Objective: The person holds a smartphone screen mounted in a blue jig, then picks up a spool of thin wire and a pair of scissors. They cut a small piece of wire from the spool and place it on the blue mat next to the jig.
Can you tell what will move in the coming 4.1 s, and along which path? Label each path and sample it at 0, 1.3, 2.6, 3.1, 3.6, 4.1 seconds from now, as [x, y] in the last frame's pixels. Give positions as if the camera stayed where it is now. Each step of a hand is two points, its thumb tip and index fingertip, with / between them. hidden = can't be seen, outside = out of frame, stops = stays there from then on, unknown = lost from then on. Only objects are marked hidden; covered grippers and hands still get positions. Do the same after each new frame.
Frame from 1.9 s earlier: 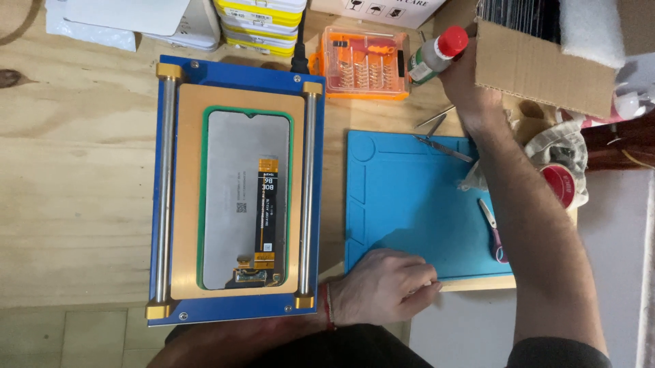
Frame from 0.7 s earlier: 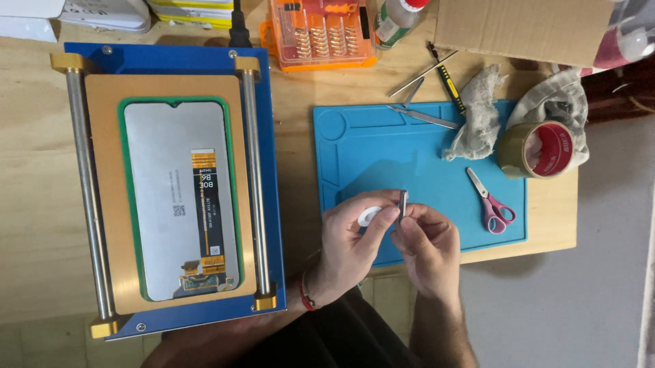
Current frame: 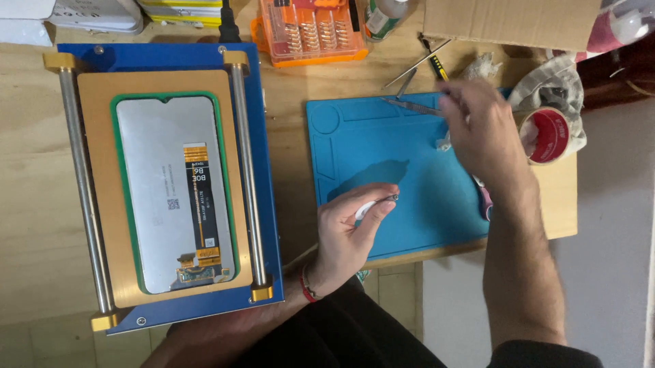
white wire spool: [364, 211] [368, 217] [358, 226] [359, 225] [360, 223] hidden
yellow and black screwdriver: [434, 52] [561, 221] [553, 197] [555, 201] [478, 211] [439, 214]
left hand: [392, 201]/[396, 188] [394, 211]/[400, 205] stops
right hand: [445, 97]/[440, 85] [624, 207]/[588, 206] [641, 220]/[613, 181] [638, 201]/[613, 172] [436, 217]/[447, 209] [399, 217]/[401, 207]

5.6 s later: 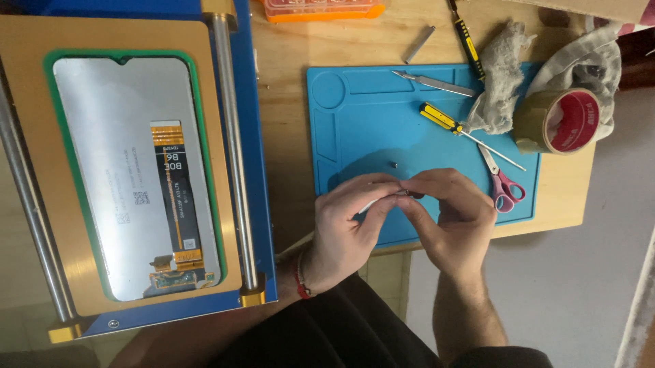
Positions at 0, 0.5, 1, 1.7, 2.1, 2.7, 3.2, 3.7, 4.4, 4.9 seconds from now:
white wire spool: [365, 208] [368, 200] [383, 191] [404, 217] [405, 222] [403, 215] [407, 213] [401, 211] [409, 207] [403, 187]
short metal rod: [411, 194] [461, 207] hidden hidden hidden hidden hidden hidden hidden [452, 172]
left hand: [395, 190]/[404, 182] [401, 194]/[406, 183] [371, 176]/[407, 158] [411, 212]/[432, 185] [420, 223]/[440, 200] [424, 223]/[432, 212] [421, 224]/[425, 203] [423, 224]/[421, 200] [425, 224]/[417, 195] [403, 193]/[397, 171]
right hand: [395, 200]/[406, 184] [467, 175]/[461, 168] [427, 206]/[426, 209] [417, 252]/[440, 208] [447, 181]/[439, 192] [453, 185]/[456, 191] [449, 184]/[453, 189] [444, 193]/[448, 194] [438, 199]/[435, 199] [441, 167]/[441, 158]

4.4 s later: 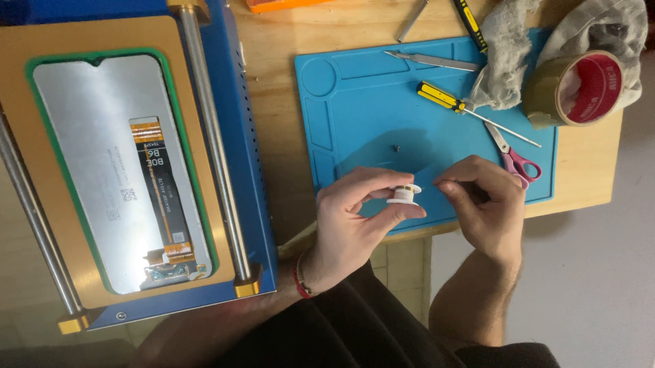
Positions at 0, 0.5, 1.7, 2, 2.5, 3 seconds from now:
white wire spool: [404, 194] [398, 174] [387, 172] [391, 171] [396, 168] [423, 186]
short metal rod: hidden [451, 155] [420, 166] stops
left hand: [422, 212]/[411, 181] [398, 180]/[392, 157] [380, 178]/[387, 159] [379, 173]/[393, 161] [387, 177]/[394, 157] [429, 205]/[415, 181]
right hand: [439, 185]/[436, 185] [441, 151]/[440, 141] [490, 199]/[471, 200] [506, 306]/[487, 298] [555, 270]/[536, 267] [445, 233]/[449, 213]

